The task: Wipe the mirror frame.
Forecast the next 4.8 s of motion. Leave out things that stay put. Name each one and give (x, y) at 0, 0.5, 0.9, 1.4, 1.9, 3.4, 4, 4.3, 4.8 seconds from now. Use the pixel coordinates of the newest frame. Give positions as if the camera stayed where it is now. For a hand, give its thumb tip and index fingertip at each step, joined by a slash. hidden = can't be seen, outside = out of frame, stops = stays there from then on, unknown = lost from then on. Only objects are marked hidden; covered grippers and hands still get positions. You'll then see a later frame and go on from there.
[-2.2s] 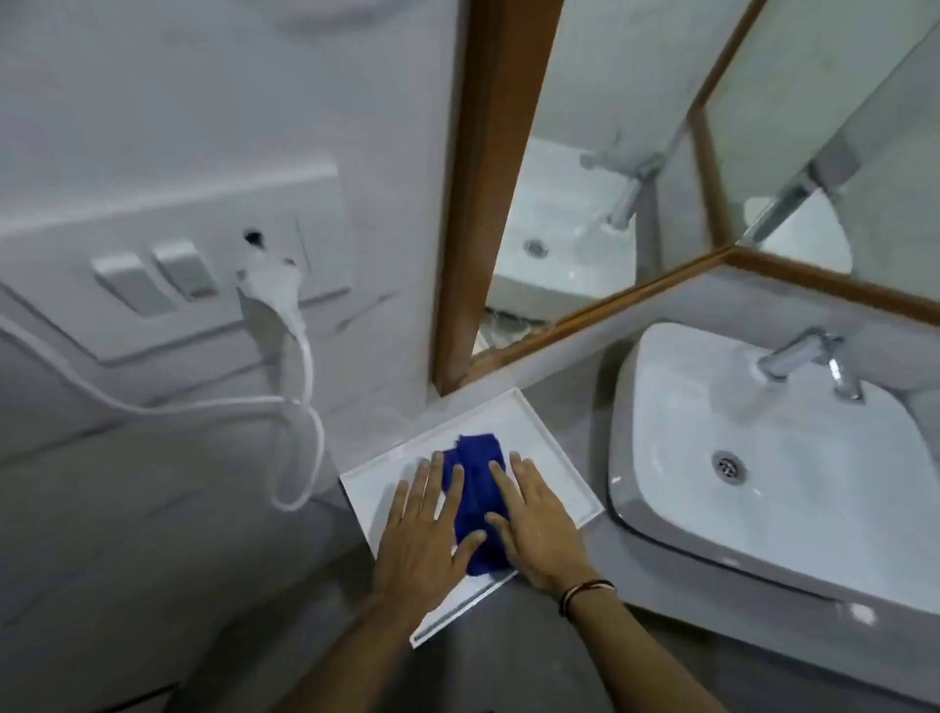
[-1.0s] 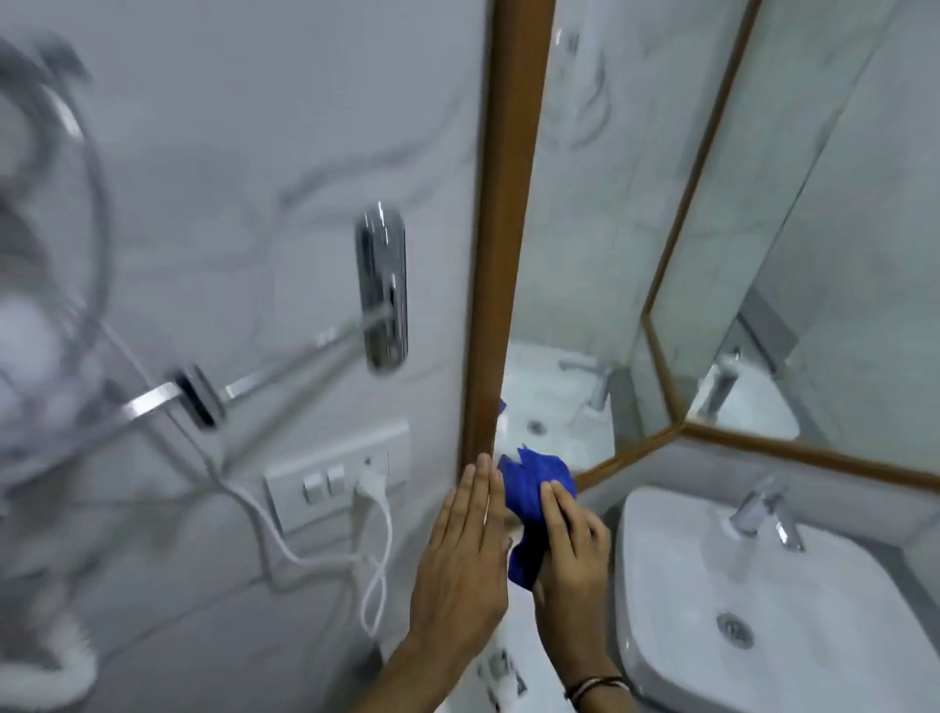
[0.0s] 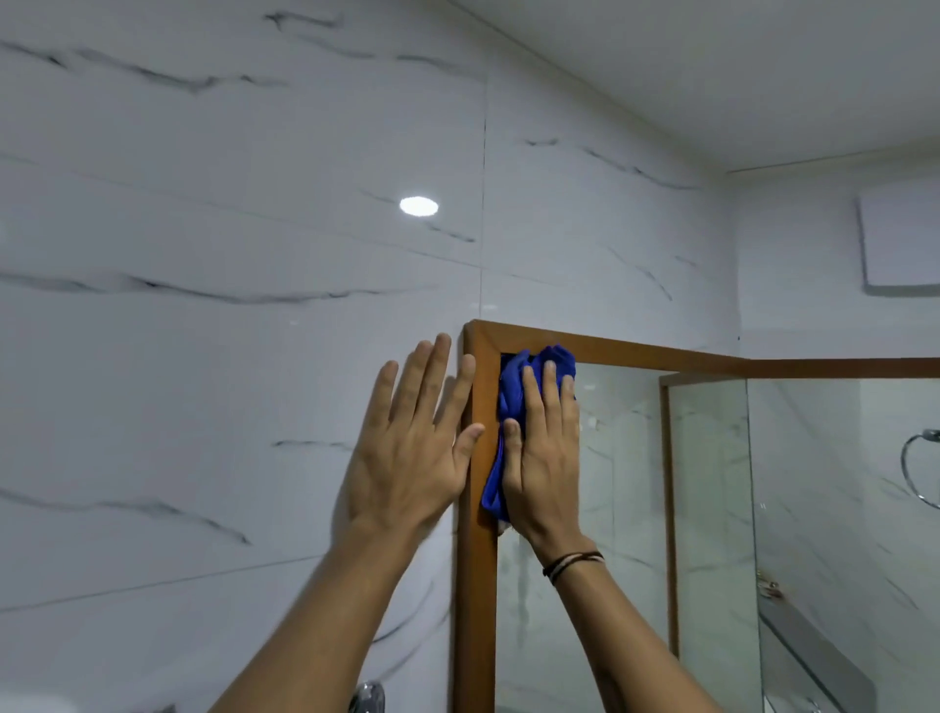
blue cloth: (523, 415) (569, 416) (573, 424) (527, 413) (523, 568) (523, 425) (520, 420) outside (516, 689)
left hand: (477, 421)/(455, 347) (479, 423)/(459, 349) (479, 424)/(457, 349) (477, 418)/(461, 348) (477, 416)/(458, 348) (488, 437)/(463, 371) (485, 441)/(459, 380) (488, 449)/(464, 386) (485, 562)/(461, 500)
right hand: (516, 417)/(534, 368) (566, 396)/(592, 364) (566, 403)/(592, 374) (514, 409)/(534, 361) (504, 557)/(516, 500) (512, 432)/(529, 388) (516, 414)/(532, 374) outside/(506, 706) (503, 696)/(516, 630)

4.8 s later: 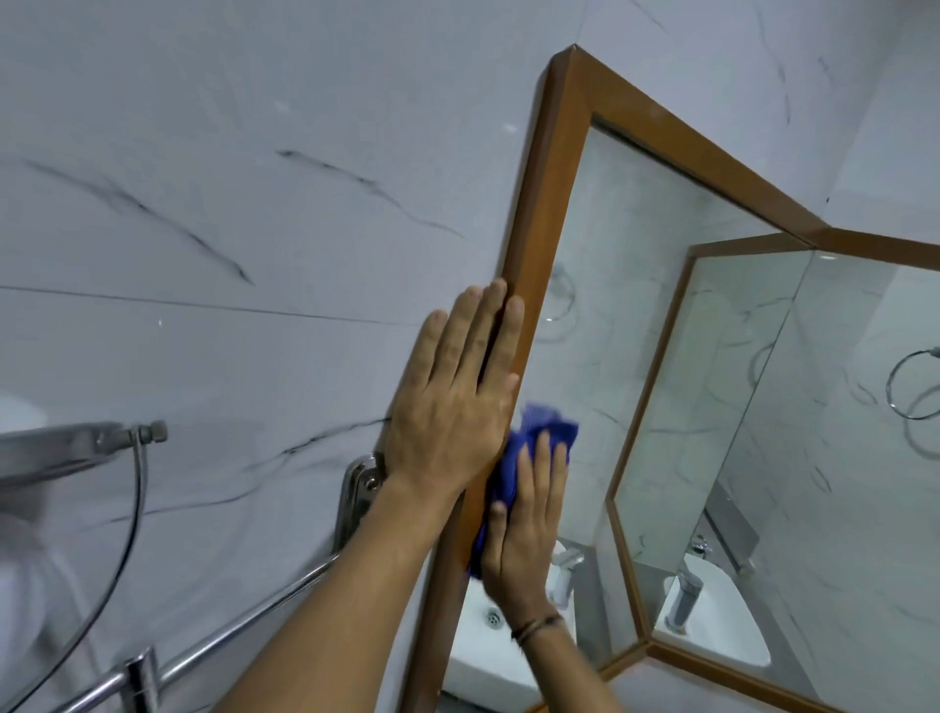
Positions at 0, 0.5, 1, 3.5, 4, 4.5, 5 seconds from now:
blue cloth: (520, 485) (522, 485) (516, 507) hidden hidden outside (511, 534)
left hand: (514, 367)/(501, 296) (490, 439)/(477, 385) (481, 473)/(462, 419) unknown
right hand: (501, 489)/(525, 438) (494, 510)/(520, 460) (493, 520)/(517, 473) unknown

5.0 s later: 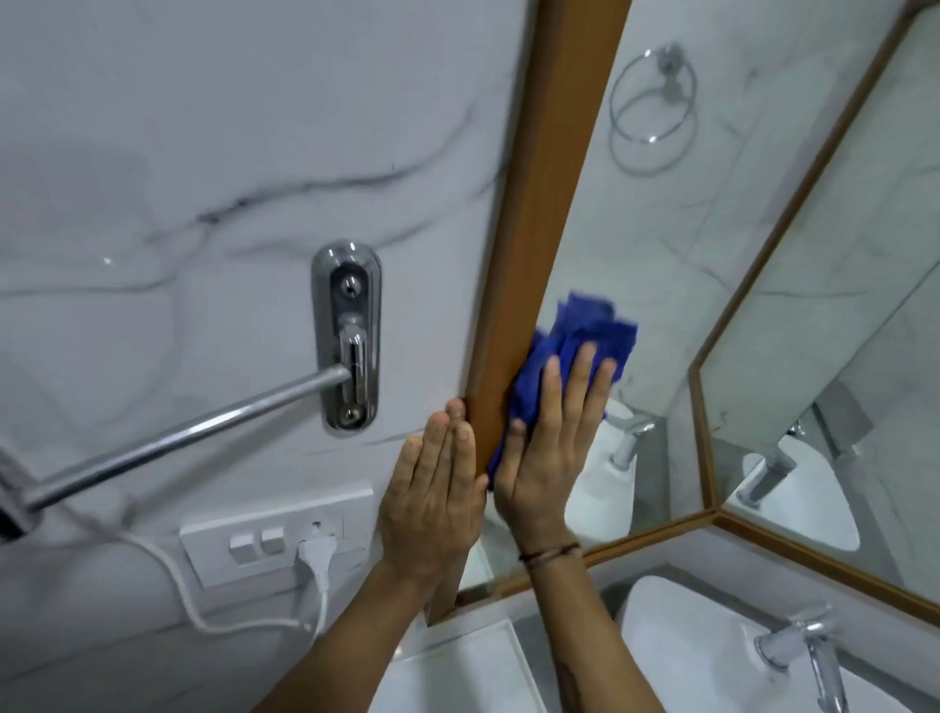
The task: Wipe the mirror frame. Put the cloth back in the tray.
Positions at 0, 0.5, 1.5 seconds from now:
blue cloth: (566, 379) (580, 319) (450, 703)
left hand: (479, 470)/(449, 417) (477, 470)/(453, 414) outside/(413, 673)
right hand: (526, 407)/(561, 355) (544, 356)/(582, 297) outside/(469, 657)

